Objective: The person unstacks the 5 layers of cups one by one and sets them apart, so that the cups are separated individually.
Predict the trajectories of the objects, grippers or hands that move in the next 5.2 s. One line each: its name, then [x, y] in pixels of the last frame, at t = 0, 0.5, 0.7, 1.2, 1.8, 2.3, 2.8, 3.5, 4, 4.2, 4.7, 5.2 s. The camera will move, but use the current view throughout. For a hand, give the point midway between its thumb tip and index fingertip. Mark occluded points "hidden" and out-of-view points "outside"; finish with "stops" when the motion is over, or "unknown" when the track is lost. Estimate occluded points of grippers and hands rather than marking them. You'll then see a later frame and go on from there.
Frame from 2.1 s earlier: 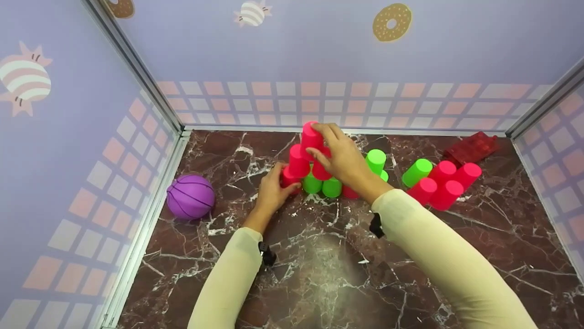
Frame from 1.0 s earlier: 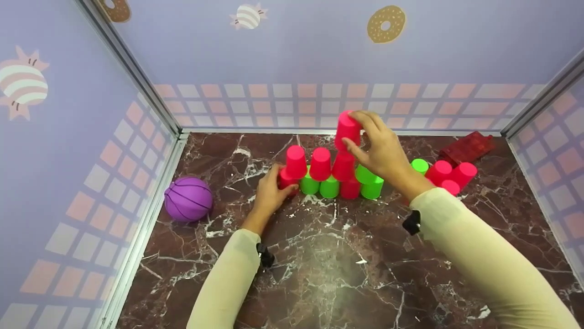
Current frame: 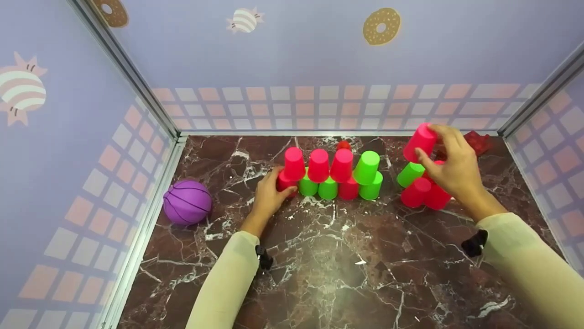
pink plastic cup: [420, 143] [446, 155] [458, 160] [473, 170] [474, 182] [467, 195] stops
right hand: [420, 135] [445, 148] [456, 153] [472, 161] [471, 174] [464, 187] [465, 187] [443, 157] [400, 147] [386, 149] [368, 158] [362, 163]

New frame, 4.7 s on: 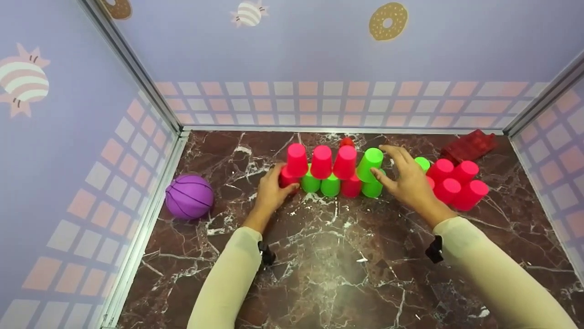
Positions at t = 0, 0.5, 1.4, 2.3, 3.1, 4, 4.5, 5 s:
green plastic cup: [370, 164] [368, 165] [378, 164] [406, 183] [422, 207] [425, 212] stops
right hand: [372, 155] [366, 160] [378, 159] [406, 178] [421, 203] [425, 206] [417, 188] [382, 168]

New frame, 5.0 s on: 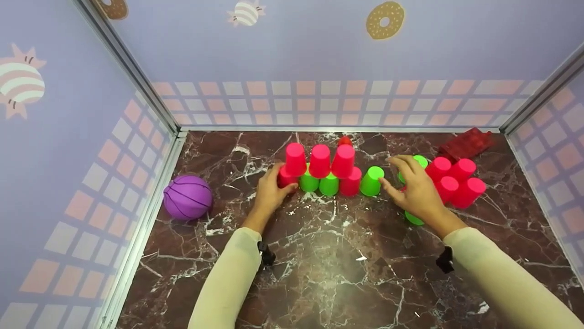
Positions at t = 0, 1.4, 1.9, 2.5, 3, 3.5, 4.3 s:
pink plastic cup: [343, 161] [343, 161] [357, 157] [400, 164] [434, 174] [461, 191] [452, 210]
right hand: [380, 167] [340, 156] [355, 152] [399, 158] [435, 169] [458, 184] [451, 203]

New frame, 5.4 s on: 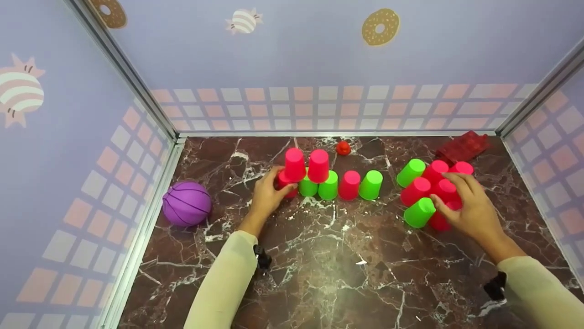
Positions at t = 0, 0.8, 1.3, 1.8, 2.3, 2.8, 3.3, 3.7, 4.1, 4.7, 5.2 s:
pink plastic cup: [318, 165] [318, 165] [318, 165] [317, 166] [317, 166] [328, 163] [353, 159] [373, 160] [401, 163] [446, 178] [478, 190]
right hand: [434, 183] [341, 157] [320, 161] [313, 161] [312, 160] [324, 157] [348, 154] [368, 154] [397, 158] [444, 170] [475, 181]

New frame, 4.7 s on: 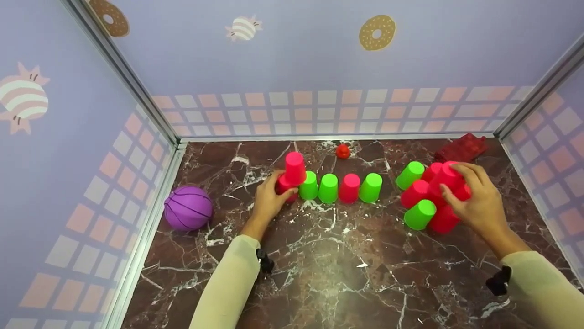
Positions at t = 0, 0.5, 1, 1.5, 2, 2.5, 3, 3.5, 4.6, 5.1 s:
pink plastic cup: [444, 180] [476, 191] [482, 201] [477, 217] stops
right hand: [443, 172] [473, 182] [480, 194] [472, 209] [471, 211] [471, 190] [409, 158] [334, 151] [289, 165] [290, 164]

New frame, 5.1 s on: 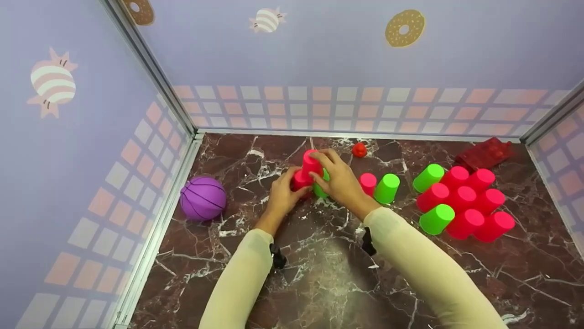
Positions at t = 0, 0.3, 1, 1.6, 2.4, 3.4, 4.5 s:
pink plastic cup: [311, 165] [325, 166] [386, 180] [418, 212] [441, 242] stops
right hand: [307, 161] [321, 163] [384, 175] [415, 208] [440, 237] [443, 223] [388, 180]

